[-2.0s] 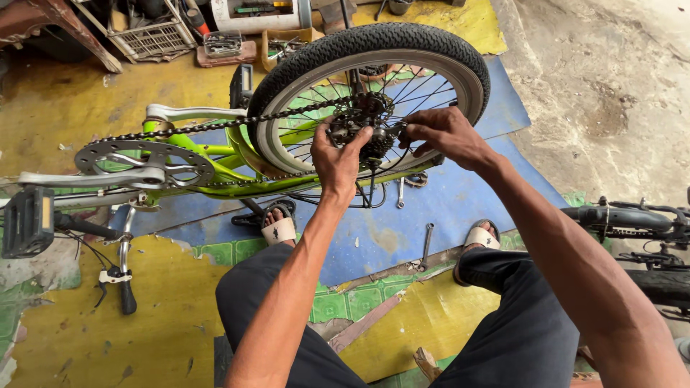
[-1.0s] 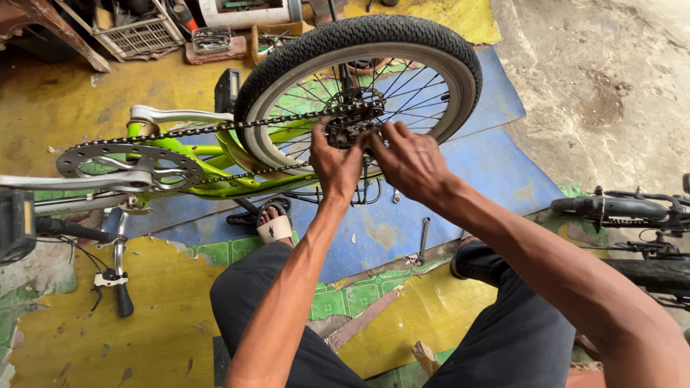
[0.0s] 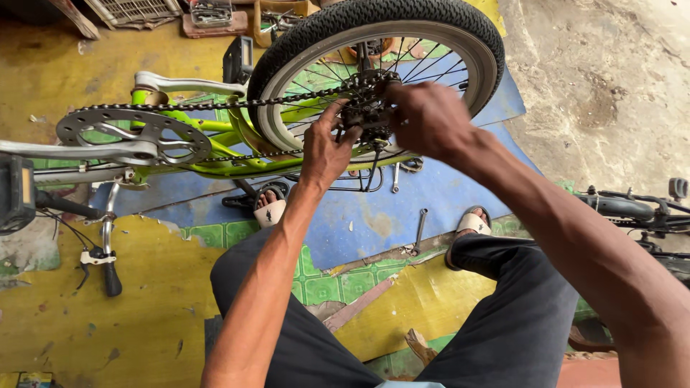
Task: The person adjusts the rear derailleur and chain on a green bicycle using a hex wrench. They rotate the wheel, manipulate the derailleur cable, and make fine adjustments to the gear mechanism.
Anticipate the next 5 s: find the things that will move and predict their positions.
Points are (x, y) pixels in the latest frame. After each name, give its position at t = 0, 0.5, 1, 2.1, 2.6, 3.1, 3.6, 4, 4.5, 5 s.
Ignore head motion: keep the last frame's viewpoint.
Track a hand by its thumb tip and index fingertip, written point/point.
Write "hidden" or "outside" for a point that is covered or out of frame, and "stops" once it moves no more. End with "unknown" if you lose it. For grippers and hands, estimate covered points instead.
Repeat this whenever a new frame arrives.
long black hex wrench: hidden (404, 117) (405, 123) (390, 138) (389, 140) (393, 135) (419, 134) (441, 134) (469, 133) (429, 145)
bicycle rear derailleur: (362, 114) (359, 121) stops
left hand: (361, 128)/(348, 99) (345, 133)/(338, 100) (341, 135)/(334, 108) (377, 126)/(344, 105) (378, 130)/(347, 104) (379, 126)/(343, 103) (358, 130)/(338, 110) (376, 130)/(341, 110) (373, 128)/(329, 100) (372, 127)/(334, 101)
right hand: (399, 106)/(398, 106) (419, 123)/(411, 109) (414, 128)/(410, 117) (400, 140)/(397, 138) (397, 142)/(396, 139) (412, 129)/(406, 124) (361, 130)/(362, 115) (422, 86)/(417, 87) (521, 117)/(516, 116) (481, 139)/(474, 136)

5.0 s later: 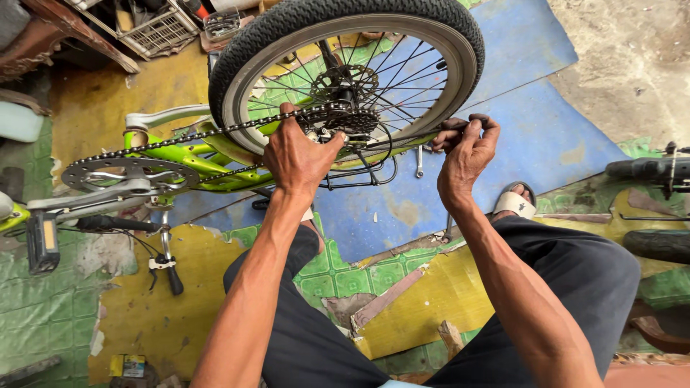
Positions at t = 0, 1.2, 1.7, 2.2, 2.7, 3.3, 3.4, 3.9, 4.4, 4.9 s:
long black hex wrench: (420, 135) (422, 142) (420, 135) (414, 131) (414, 132) (426, 127) (449, 120) hidden hidden hidden
left hand: (341, 132)/(298, 112) (340, 138)/(295, 114) (340, 139)/(297, 116) (340, 140)/(295, 116) (339, 142)/(294, 115) (340, 142)/(290, 115) (340, 142)/(290, 115) (340, 141)/(296, 118) (322, 140)/(313, 137) (332, 145)/(332, 136)
right hand: (478, 121)/(472, 117) (476, 136)/(470, 132) (470, 123)/(462, 120) (463, 112)/(455, 108) (466, 114)/(457, 111) (487, 104)/(476, 101) (488, 94)/(477, 92) (366, 147)/(367, 135) (368, 147)/(369, 144) (366, 151)/(367, 144)

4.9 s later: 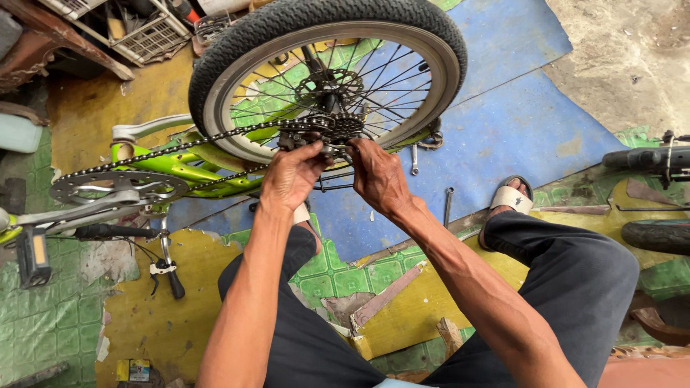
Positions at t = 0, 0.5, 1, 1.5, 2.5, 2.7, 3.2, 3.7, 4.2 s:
long black hex wrench: hidden (354, 164) (411, 181) (421, 137) (400, 132) (398, 131) (396, 145) (401, 147) (398, 160)
left hand: (317, 147)/(317, 138) (324, 144)/(316, 136) (328, 141)/(318, 132) (329, 139)/(319, 133) (331, 142)/(320, 133) stops
right hand: (351, 153)/(351, 146) (369, 160)/(365, 152) (437, 121)/(427, 130) (467, 100)/(448, 122) (448, 100)/(432, 114) (443, 96)/(429, 110) (439, 125)/(427, 131) (435, 119)/(425, 125) (433, 159)/(420, 156)

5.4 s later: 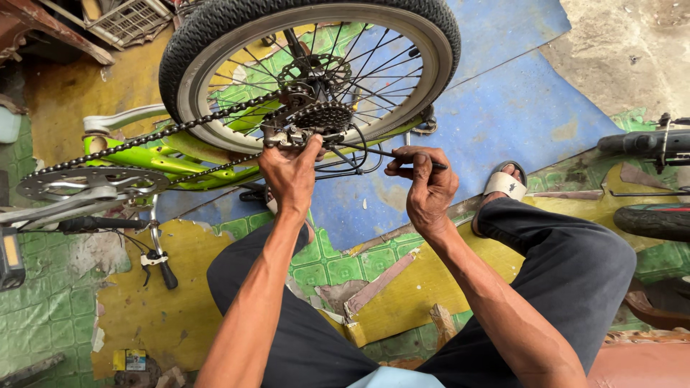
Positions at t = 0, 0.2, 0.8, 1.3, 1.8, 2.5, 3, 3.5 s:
long black hex wrench: (388, 154) (388, 155) (389, 126) (387, 117) (388, 115) (392, 127) (392, 125) (392, 135)
right hand: (421, 155)/(407, 152) (421, 156)/(406, 153) (422, 103)/(412, 109) (422, 85)/(411, 99) (426, 80)/(412, 96) (426, 106)/(413, 109) (428, 105)/(415, 108) (429, 118)/(417, 121)

